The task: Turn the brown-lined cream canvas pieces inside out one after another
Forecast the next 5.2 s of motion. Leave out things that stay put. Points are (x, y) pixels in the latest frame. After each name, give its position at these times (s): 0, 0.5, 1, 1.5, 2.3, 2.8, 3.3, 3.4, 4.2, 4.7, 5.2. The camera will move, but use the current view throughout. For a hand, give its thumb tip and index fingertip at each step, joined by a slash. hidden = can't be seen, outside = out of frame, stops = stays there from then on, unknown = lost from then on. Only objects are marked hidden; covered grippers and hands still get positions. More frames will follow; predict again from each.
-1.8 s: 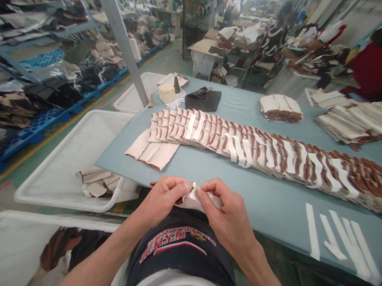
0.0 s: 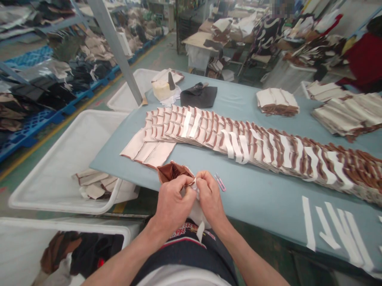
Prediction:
brown-lined cream canvas piece with white strap: (188, 199) (197, 210) (191, 201) (181, 193) (201, 210) (205, 208) (202, 205) (202, 207) (207, 219) (202, 220) (194, 227)
left hand: (188, 189)/(195, 191) (186, 185)/(188, 189) (190, 175)/(186, 182) (187, 166)/(188, 171) (196, 178)/(193, 185) (193, 184)/(208, 187) (190, 180)/(204, 180) (190, 179)/(205, 180) (195, 186)/(209, 178) (206, 180)/(184, 193) (191, 202)/(180, 192)
right hand: (197, 179)/(196, 184) (196, 190)/(203, 199) (195, 201)/(200, 221) (240, 209)/(235, 210) (195, 167)/(210, 187) (210, 178)/(215, 191) (214, 158)/(214, 184) (216, 150)/(213, 183) (212, 179)/(216, 192) (211, 190)/(222, 203) (204, 192)/(209, 205)

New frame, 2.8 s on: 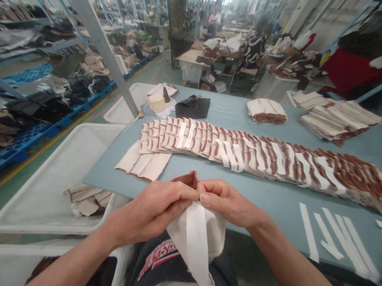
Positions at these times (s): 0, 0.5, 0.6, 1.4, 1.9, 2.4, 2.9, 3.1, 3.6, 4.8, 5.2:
brown-lined cream canvas piece with white strap: (196, 227) (194, 224) (194, 225) (198, 239) (193, 240) (184, 250) (178, 257) (174, 264) (178, 264) (201, 253) (205, 270)
left hand: (185, 202)/(200, 203) (182, 196)/(196, 196) (183, 195)/(196, 196) (186, 204)/(199, 196) (196, 198)/(176, 211) (180, 224)/(173, 210) (195, 224)/(166, 227) (188, 230)/(166, 225) (198, 260)/(163, 256) (161, 199)/(139, 215) (200, 224)/(197, 215)
right hand: (199, 196)/(207, 208) (203, 176)/(206, 199) (205, 167)/(205, 199) (201, 197)/(208, 208) (200, 208)/(213, 220) (190, 214)/(199, 224) (178, 240)/(205, 227) (186, 243)/(202, 234) (194, 244)/(201, 257) (234, 242)/(237, 225) (219, 224)/(232, 231)

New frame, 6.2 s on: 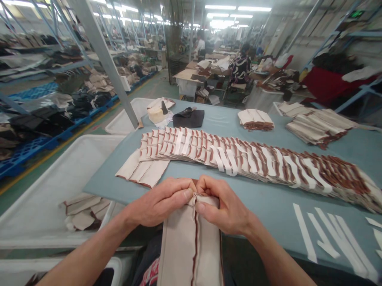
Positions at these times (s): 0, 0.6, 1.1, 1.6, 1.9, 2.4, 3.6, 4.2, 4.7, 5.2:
brown-lined cream canvas piece with white strap: (191, 238) (188, 235) (190, 230) (190, 227) (190, 227) (189, 227) (188, 230) stops
left hand: (193, 191)/(186, 207) (199, 193)/(184, 207) (195, 186)/(190, 196) (192, 186)/(191, 195) (190, 187)/(193, 192) (197, 184)/(192, 193) (189, 195)/(191, 205) (191, 194)/(187, 199) (187, 198)/(188, 205) (191, 191)/(188, 205)
right hand: (198, 205)/(207, 201) (201, 202)/(209, 201) (197, 192)/(205, 199) (198, 189)/(202, 195) (199, 187)/(199, 193) (199, 187)/(204, 194) (202, 191)/(199, 195) (196, 191)/(200, 198) stops

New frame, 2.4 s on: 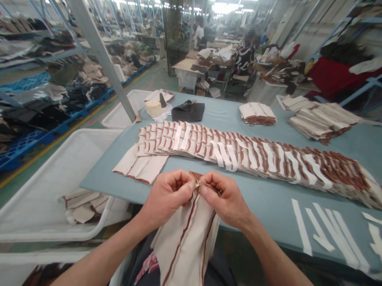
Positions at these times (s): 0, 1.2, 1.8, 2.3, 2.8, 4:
left hand: (196, 184)/(190, 193) (187, 195)/(189, 206) (189, 194)/(185, 199) (185, 198)/(186, 205) (189, 191)/(186, 205) (184, 191)/(187, 199)
right hand: (197, 187)/(203, 194) (201, 191)/(197, 196) (194, 190)/(199, 198) (196, 194)/(196, 202) (196, 193)/(198, 201) (197, 191)/(195, 196)

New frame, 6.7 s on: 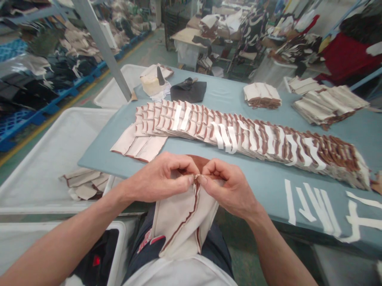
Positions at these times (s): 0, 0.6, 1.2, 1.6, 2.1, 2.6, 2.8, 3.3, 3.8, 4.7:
brown-lined cream canvas piece with white strap: (184, 213) (181, 210) (177, 207) (177, 207) (176, 206) (180, 201) (180, 200) (182, 197) (182, 194) (182, 189)
left hand: (192, 179)/(195, 187) (192, 180)/(190, 187) (185, 177)/(178, 180) (189, 169)/(179, 173) (184, 175)/(178, 178) (180, 168)/(182, 175) (183, 166)/(183, 175) (193, 166)/(184, 176) (189, 167)/(187, 176) (179, 163)/(186, 166)
right hand: (198, 177)/(208, 184) (198, 177)/(203, 184) (194, 173)/(198, 179) (192, 170)/(196, 175) (191, 172)/(195, 177) (190, 169)/(194, 174) (189, 167)/(195, 174) (193, 166)/(200, 172) (193, 167)/(200, 173) (190, 147)/(196, 169)

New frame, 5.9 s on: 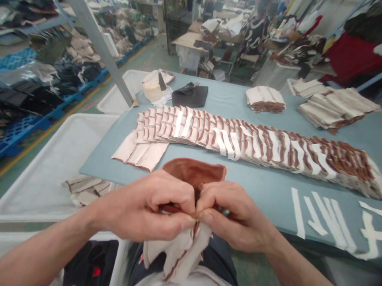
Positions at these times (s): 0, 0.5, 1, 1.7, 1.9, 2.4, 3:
brown-lined cream canvas piece with white strap: (182, 226) (181, 228) (178, 232) (195, 222) (204, 219) (195, 209) (189, 209)
left hand: (187, 214)/(173, 225) (193, 198)/(177, 202) (194, 189)/(167, 197) (174, 179)/(176, 177) (193, 183)/(193, 184) (195, 180)/(191, 186) (186, 174)/(187, 180)
right hand: (200, 213)/(203, 227) (202, 190)/(198, 205) (198, 188)/(194, 199) (213, 185)/(215, 193) (202, 182)/(210, 190) (204, 174)/(210, 182) (198, 172)/(201, 178)

